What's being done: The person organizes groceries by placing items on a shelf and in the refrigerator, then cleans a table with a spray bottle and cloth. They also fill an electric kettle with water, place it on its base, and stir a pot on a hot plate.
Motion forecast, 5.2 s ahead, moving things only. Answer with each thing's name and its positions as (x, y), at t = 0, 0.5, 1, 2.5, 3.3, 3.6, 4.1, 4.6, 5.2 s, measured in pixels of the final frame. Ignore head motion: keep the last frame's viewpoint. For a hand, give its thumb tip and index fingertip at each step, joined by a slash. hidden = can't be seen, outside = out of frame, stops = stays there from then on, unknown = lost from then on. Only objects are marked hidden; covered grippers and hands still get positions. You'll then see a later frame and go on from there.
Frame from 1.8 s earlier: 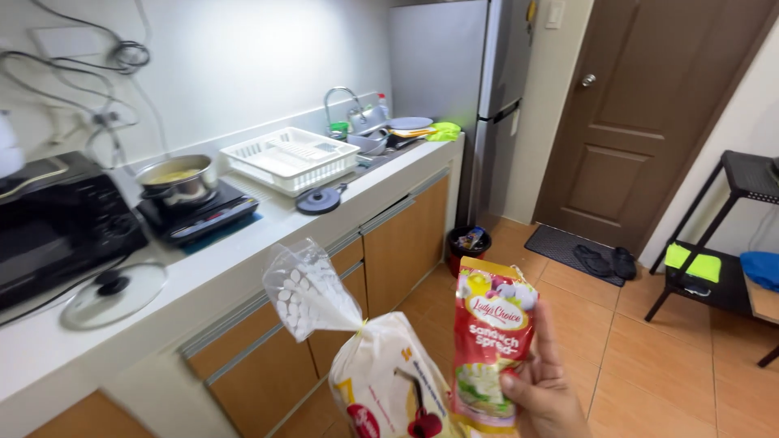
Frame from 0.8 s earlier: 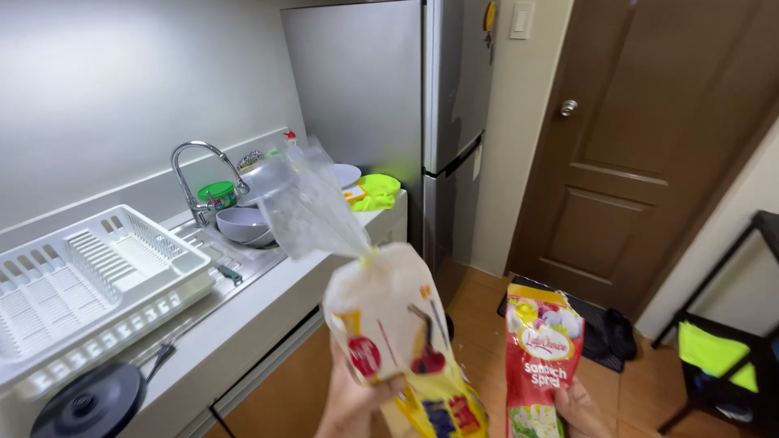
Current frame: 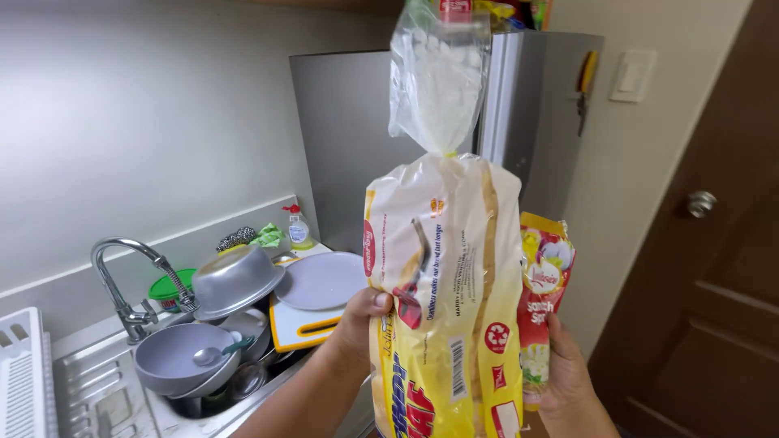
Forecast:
large bagged bread loaf: (446, 292) (478, 135) outside outside outside outside stops
red sandwich spread pouch: (540, 304) (528, 177) outside outside outside outside outside outside outside
small yellow bread bag: hidden hidden (444, 0) (409, 9) (401, 11) (390, 12) (345, 8) (372, 24) (378, 27)
left hand: (384, 302)/(439, 277) (448, 147)/(438, 91) outside (409, 21)/outside (408, 16)/outside (408, 44)/outside (371, 11)/outside (401, 33)/(364, 14) (409, 42)/(371, 20)
right hand: (550, 317)/(506, 297) (539, 178)/(514, 165) outside outside outside outside outside outside outside

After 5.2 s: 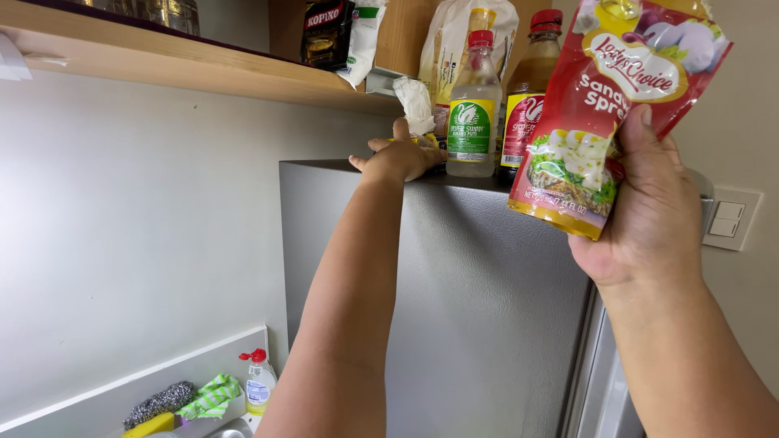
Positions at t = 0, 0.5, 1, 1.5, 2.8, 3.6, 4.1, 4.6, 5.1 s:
red sandwich spread pouch: (612, 112) (578, 131) (548, 433) outside outside outside outside outside outside
small yellow bread bag: (422, 140) (426, 160) (426, 160) hidden hidden hidden hidden hidden hidden
left hand: (451, 154)/(401, 122) (428, 130)/(379, 95) outside/(519, 360) outside outside outside outside outside outside
right hand: (650, 108)/(621, 91) (616, 132)/(591, 112) (590, 390)/(576, 368) outside outside outside outside outside outside

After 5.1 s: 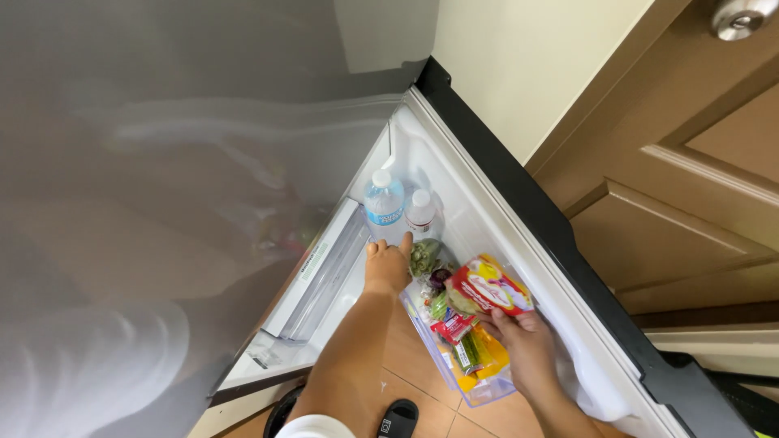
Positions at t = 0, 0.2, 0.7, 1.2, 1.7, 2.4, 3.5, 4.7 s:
red sandwich spread pouch: (487, 290) (468, 279) (420, 258) (400, 269) (400, 269) hidden hidden hidden
lower refrigerator door: (536, 268) (536, 268) (536, 268) (536, 268) (514, 261) (340, 377) hidden hidden
bag of small green vegetables: (425, 257) (434, 241) (430, 268) (430, 268) (430, 268) hidden hidden hidden
left hand: (406, 277)/(406, 232) (431, 261)/(412, 228) (397, 230)/(407, 224) (390, 266)/(381, 245) (392, 367)/(385, 345) outside unknown
right hand: (498, 309)/(493, 297) (478, 300)/(471, 292) (427, 283)/(426, 278) (433, 324)/(442, 304) (543, 401)/(549, 384) (325, 408)/(344, 374) unknown

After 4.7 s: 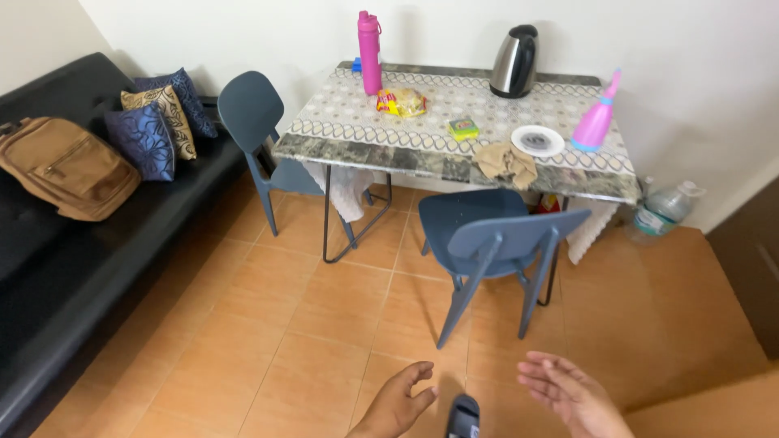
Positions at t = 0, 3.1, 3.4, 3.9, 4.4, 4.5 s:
packaged Zim sponge: (464, 128) outside hidden hidden hidden hidden
right hand: (551, 364)/(531, 357) outside unknown

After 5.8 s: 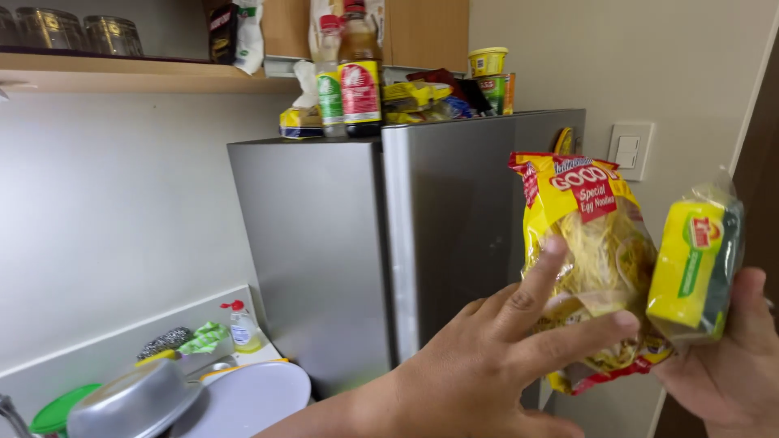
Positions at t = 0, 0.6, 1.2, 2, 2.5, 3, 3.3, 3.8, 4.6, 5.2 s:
yellow egg noodle packet: (587, 268) (579, 69) (459, 43) (423, 68) (435, 81) (422, 79) (420, 80) (423, 85) (433, 85) (483, 85)
packaged Zim sponge: (694, 268) (632, 28) (499, 44) (423, 50) (424, 67) (430, 61) (433, 68) (442, 76) (473, 78) (508, 81)
left hand: (571, 436)/(604, 324) (579, 85)/(551, 52) (455, 33)/(428, 25) (414, 61)/(394, 49) (417, 94)/(420, 55) (403, 87)/(407, 64) (403, 91)/(402, 63) (417, 109)/(408, 55) (427, 105)/(414, 71) (483, 118)/(471, 102)
right hand: (761, 273)/(665, 245) (696, 20)/(596, 29) (514, 57)/(508, 53) (424, 97)/(418, 60) (423, 104)/(419, 87) (433, 77)/(429, 76) (432, 106)/(429, 85) (435, 112)/(425, 75) (438, 108)/(433, 71) (483, 107)/(481, 108)

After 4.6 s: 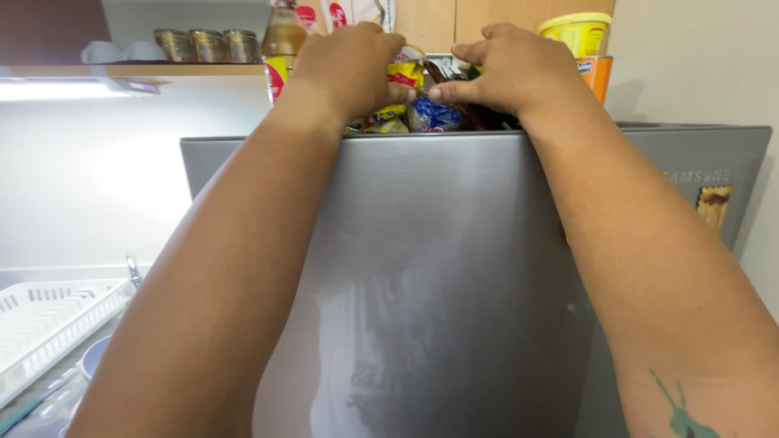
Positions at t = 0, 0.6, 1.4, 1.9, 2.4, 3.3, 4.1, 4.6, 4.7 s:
yellow egg noodle packet: (405, 71) (367, 70) hidden hidden hidden hidden hidden hidden hidden
left hand: (409, 101)/(397, 49) (365, 132)/(353, 102) outside unknown
right hand: (435, 106)/(461, 46) (402, 112)/(409, 112) outside outside unknown

